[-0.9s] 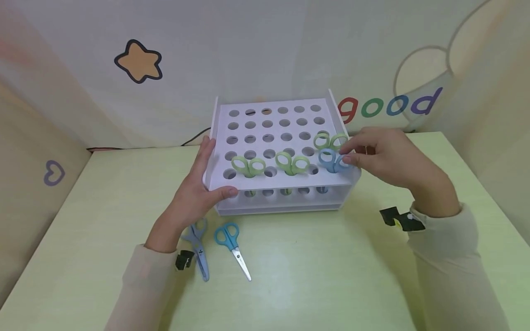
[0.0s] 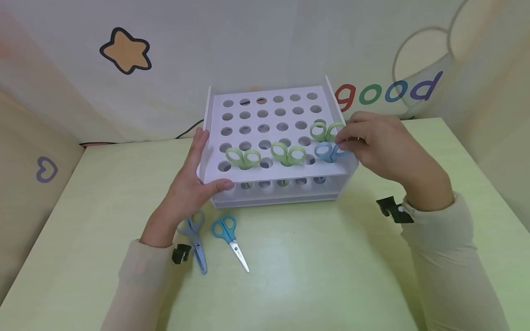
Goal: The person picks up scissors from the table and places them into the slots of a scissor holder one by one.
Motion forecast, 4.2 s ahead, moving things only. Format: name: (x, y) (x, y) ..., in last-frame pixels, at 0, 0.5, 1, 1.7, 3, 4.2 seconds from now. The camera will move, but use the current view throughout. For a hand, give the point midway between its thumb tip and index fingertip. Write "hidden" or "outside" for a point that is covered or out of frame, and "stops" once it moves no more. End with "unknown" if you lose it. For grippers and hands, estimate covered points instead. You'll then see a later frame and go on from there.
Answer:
teal-handled scissors: (231, 239) (231, 239) (231, 239) (231, 239) (231, 247) (233, 226)
right hand: (337, 147) (337, 145) (322, 142) (237, 208) (234, 225) (235, 210)

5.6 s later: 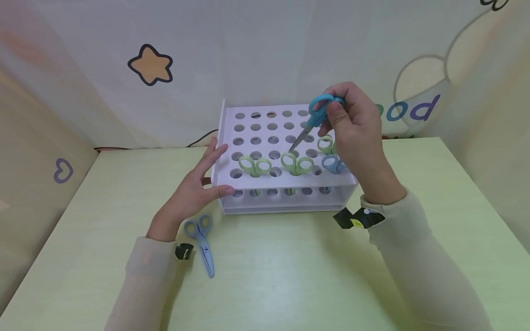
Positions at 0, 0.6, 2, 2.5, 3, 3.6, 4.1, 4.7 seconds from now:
teal-handled scissors: (313, 121) (306, 129) (296, 148) (298, 146) (294, 149) stops
left hand: (236, 168) (236, 168) (237, 168) (236, 168) (237, 167) (236, 167) (235, 167) (226, 174)
right hand: (321, 108) (309, 118) (298, 141) (303, 141) (297, 146) (325, 128) (339, 153) (333, 155)

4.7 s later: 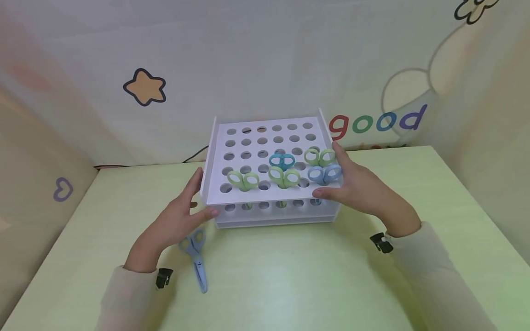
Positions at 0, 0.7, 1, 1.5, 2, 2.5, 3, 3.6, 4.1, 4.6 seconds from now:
light blue scissors with blade cover: (197, 259) (196, 259) (195, 257) (189, 229) (179, 203) (173, 184) (173, 160) (195, 146) (218, 137) (227, 140)
left hand: (218, 187) (194, 230) (192, 231) (184, 215) (171, 192) (163, 174) (161, 148) (180, 132) (204, 125) (215, 127)

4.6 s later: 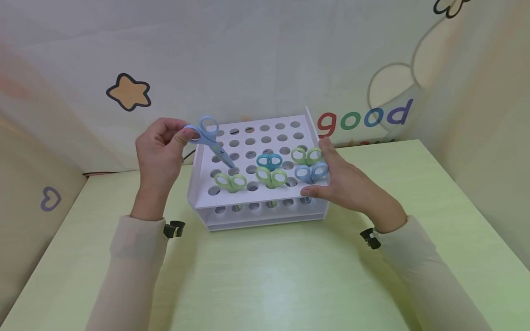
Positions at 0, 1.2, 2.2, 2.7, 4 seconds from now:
light blue scissors with blade cover: (211, 142) (224, 158) (231, 168) stops
left hand: (200, 130) (220, 149) (227, 162) stops

